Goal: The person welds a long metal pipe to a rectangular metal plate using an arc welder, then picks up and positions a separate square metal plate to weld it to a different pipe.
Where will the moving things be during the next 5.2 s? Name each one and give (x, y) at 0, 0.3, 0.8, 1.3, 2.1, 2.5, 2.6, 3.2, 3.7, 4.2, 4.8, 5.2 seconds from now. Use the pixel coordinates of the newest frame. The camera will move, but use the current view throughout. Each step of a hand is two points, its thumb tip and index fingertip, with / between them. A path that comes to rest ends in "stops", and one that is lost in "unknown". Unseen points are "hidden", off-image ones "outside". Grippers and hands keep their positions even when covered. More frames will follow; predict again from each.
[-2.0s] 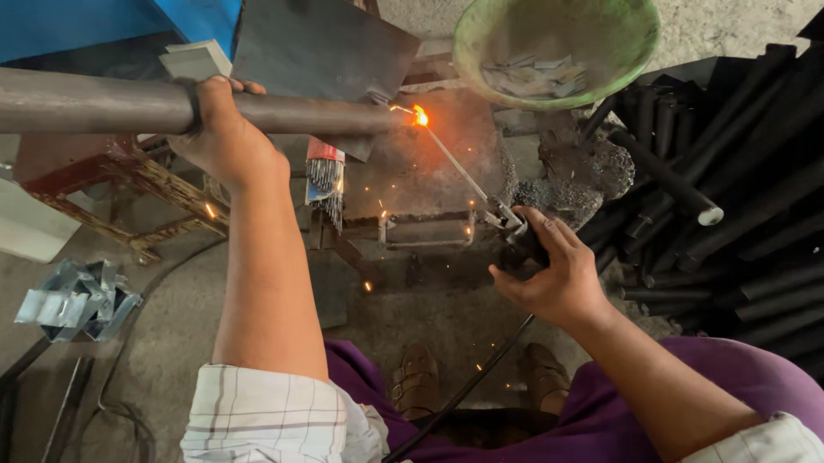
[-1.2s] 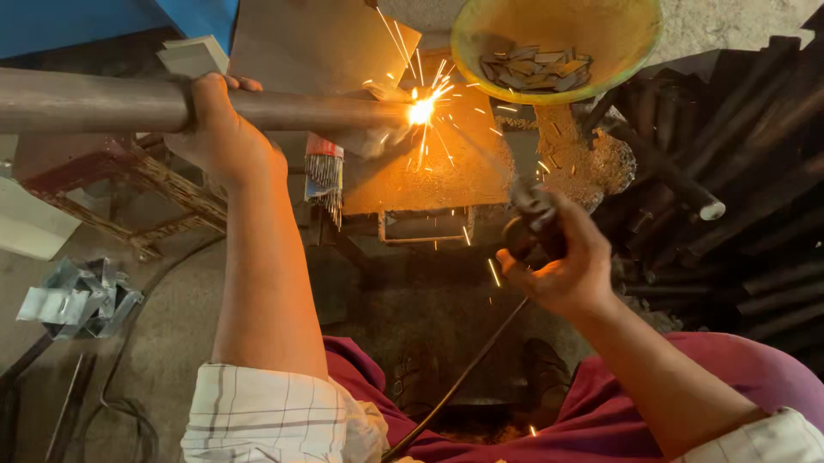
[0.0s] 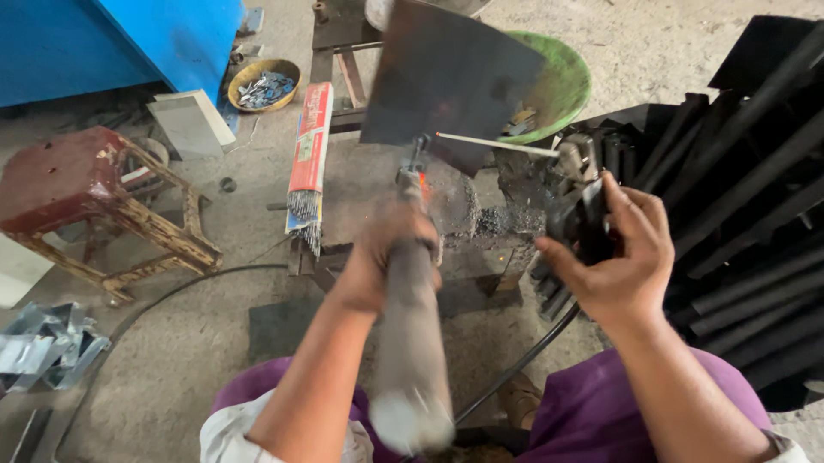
black electrode holder with welding rod: (587, 208) (542, 216) (520, 212) (506, 215) (501, 221) (504, 218) (508, 220) (503, 217) (496, 218) (507, 215) stops
metal pipe with dark rectangular plate attached: (409, 238) (431, 250) (466, 253) (464, 257) (469, 262) (475, 259) (473, 258) (471, 256) stops
left hand: (439, 269)/(432, 246) (462, 357)/(477, 318) (496, 369)/(513, 357) (501, 374)/(517, 355) (503, 375)/(528, 350) (509, 364)/(524, 350) (511, 359)/(521, 350) (508, 358)/(533, 342) (508, 359)/(532, 339) (505, 358)/(526, 341) (505, 370)/(525, 344) (507, 357)/(523, 341)
right hand: (541, 243)/(604, 176) (504, 261)/(550, 190) (497, 260)/(528, 192) (490, 260)/(513, 196) (483, 258)/(505, 197) (488, 257)/(507, 195) (489, 258)/(514, 195) (490, 253)/(504, 196) (481, 251)/(500, 192) (486, 253)/(512, 192) stops

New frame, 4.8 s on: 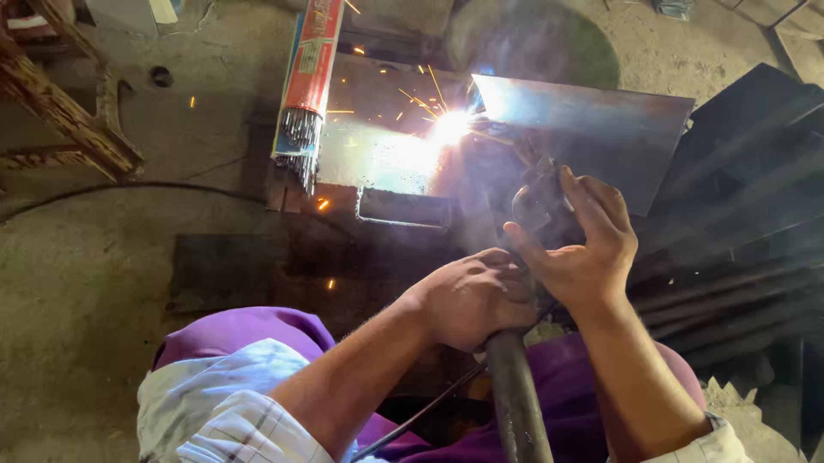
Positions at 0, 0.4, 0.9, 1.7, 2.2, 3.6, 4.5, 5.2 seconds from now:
black electrode holder with welding rod: (547, 195) (552, 191) (551, 191) (554, 193) (555, 191) (565, 187) (549, 204) (562, 191)
left hand: (494, 345)/(524, 324) (497, 333)/(519, 321) (485, 346)/(514, 325) (502, 335)/(516, 324) (497, 339)/(521, 323) (510, 336)/(523, 322) (511, 330)/(530, 320) (514, 327)/(524, 321)

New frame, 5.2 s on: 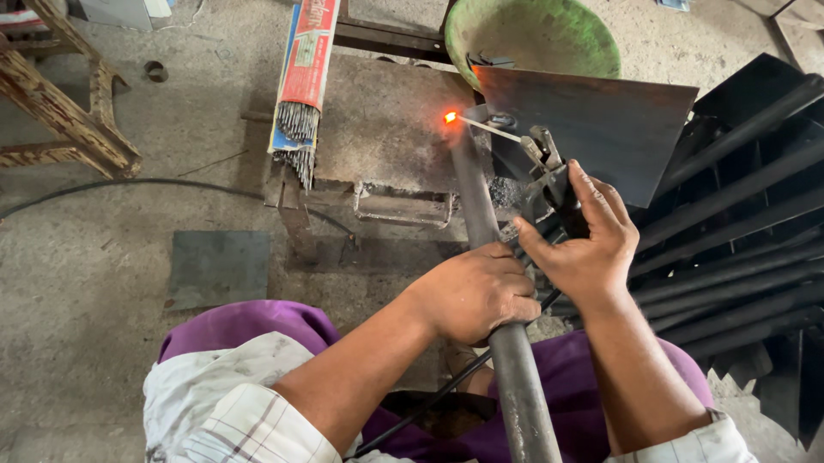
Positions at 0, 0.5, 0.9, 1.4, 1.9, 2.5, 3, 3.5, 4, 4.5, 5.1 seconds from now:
black electrode holder with welding rod: (556, 188) (560, 184) (578, 183) (564, 186) (551, 188) (558, 192) (556, 193) (558, 188) (556, 188) (558, 189) (560, 197)
left hand: (510, 324)/(520, 318) (492, 335)/(513, 320) (509, 334)/(523, 319) (510, 331)/(517, 319) (499, 334)/(519, 312) (513, 330)/(529, 302) (510, 330)/(526, 298) (512, 325)/(526, 297) (508, 330)/(524, 298) (513, 318)/(525, 307) (513, 330)/(526, 315)
right hand: (521, 221)/(573, 162) (525, 217)/(581, 160) (537, 215)/(595, 162) (528, 219)/(581, 163) (518, 223)/(572, 166) stops

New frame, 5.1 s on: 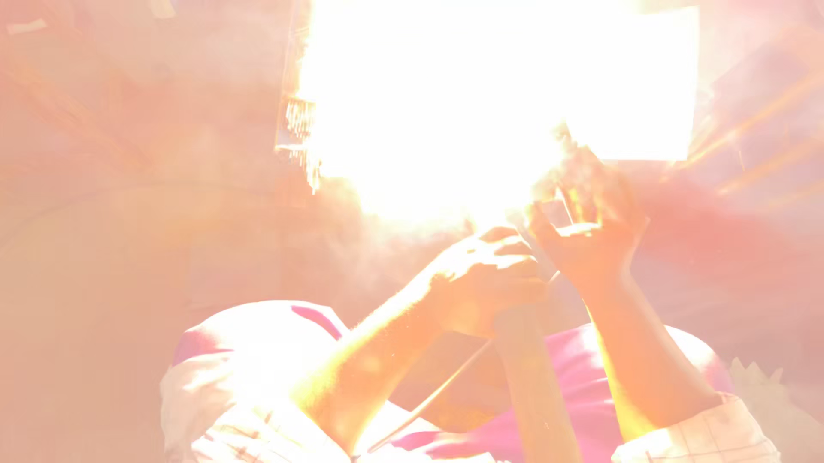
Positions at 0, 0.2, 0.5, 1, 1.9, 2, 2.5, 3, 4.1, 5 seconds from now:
black electrode holder with welding rod: (568, 177) (560, 171) (554, 172) (548, 168) (556, 170) (552, 170) (552, 169) (596, 170) outside outside
metal pipe with dark rectangular plate attached: (491, 210) (486, 205) (486, 206) (484, 205) (484, 206) (484, 206) (490, 204) (492, 205) (641, 42) outside
left hand: (521, 315)/(534, 300) (527, 309)/(531, 305) (527, 313)/(532, 310) (507, 328)/(537, 308) (529, 314)/(533, 313) (530, 315)/(534, 314) (515, 327)/(542, 314) (523, 321)/(533, 314) (619, 68)/(608, 29) outside
right hand: (528, 202)/(582, 146) (523, 207)/(579, 147) (518, 208)/(571, 147) (517, 203)/(567, 149) (521, 207)/(573, 146) (519, 208)/(570, 147) (522, 206)/(574, 147) (549, 205)/(618, 154) outside outside

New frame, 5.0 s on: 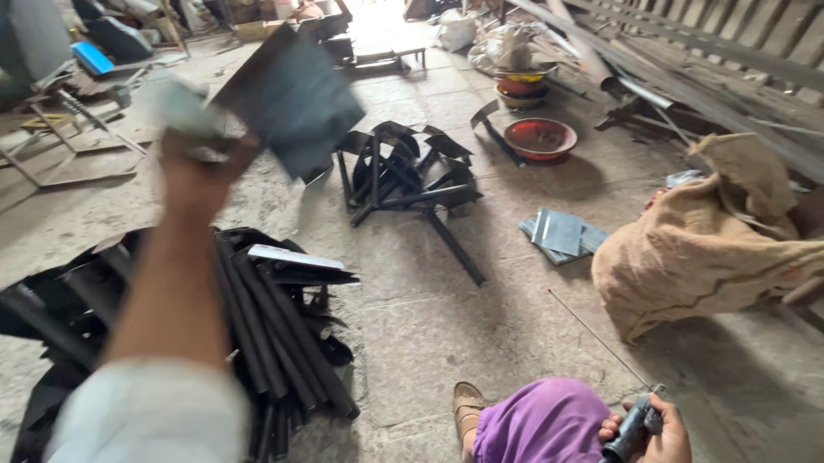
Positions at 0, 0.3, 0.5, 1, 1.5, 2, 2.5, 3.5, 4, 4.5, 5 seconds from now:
black electrode holder with welding rod: (633, 426) (676, 437) (691, 440) (669, 436) (615, 412) (631, 403) (618, 381) (552, 376) (494, 402) (420, 456) outside
metal pipe with dark rectangular plate attached: (238, 118) (387, 157) (387, 157) (387, 157) (387, 157) (387, 157) (387, 157) (387, 157) (387, 157) (387, 157) hidden
metal pipe with shiny square plate attached: (286, 315) (286, 315) (286, 315) (286, 315) (286, 315) (286, 315) (282, 300) (252, 311) (206, 411) outside hidden
left hand: (242, 168)/(201, 145) (386, 312)/(376, 289) (389, 384)/(382, 368) (259, 409)/(261, 402) outside (266, 385)/(274, 402) (297, 260)/(300, 286) (244, 240)/(255, 249) (199, 313)/(208, 317) outside outside
right hand: (651, 393)/(624, 400) (689, 403)/(649, 408) (714, 409)/(669, 411) (695, 411)/(655, 412) (637, 391)/(597, 391) (652, 383)/(606, 375) (655, 371)/(597, 363) (569, 370)/(545, 361) (507, 385)/(485, 382) (421, 423)/(415, 429) outside

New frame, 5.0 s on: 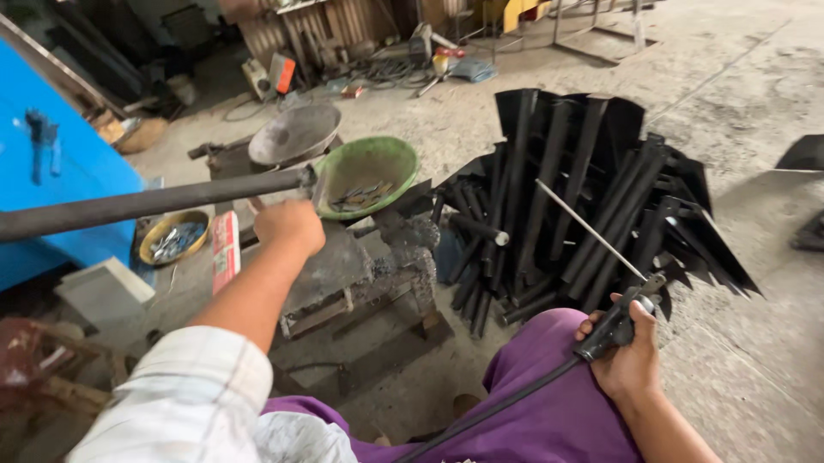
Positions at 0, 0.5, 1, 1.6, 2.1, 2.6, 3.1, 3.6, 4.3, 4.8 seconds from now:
black electrode holder with welding rod: (615, 322) (589, 310) (594, 297) (598, 299) (584, 298) (399, 241) (309, 301) stops
metal pipe with shiny square plate attached: (225, 190) (231, 250) (247, 248) (262, 237) (296, 214) (291, 205) stops
left hand: (307, 227)/(305, 220) (334, 267)/(333, 273) (352, 269)/(332, 278) (267, 252)/(277, 230) (300, 227)/(295, 202) (207, 237)/(200, 232) (224, 299)/(224, 303) (197, 299)/(203, 308) stops
right hand: (637, 303)/(615, 296) (611, 289)/(585, 287) (613, 280)/(586, 280) (615, 283)/(590, 287) (596, 274)/(578, 282) (381, 272)/(392, 232) (324, 324)/(298, 290) (322, 320)/(296, 286) stops

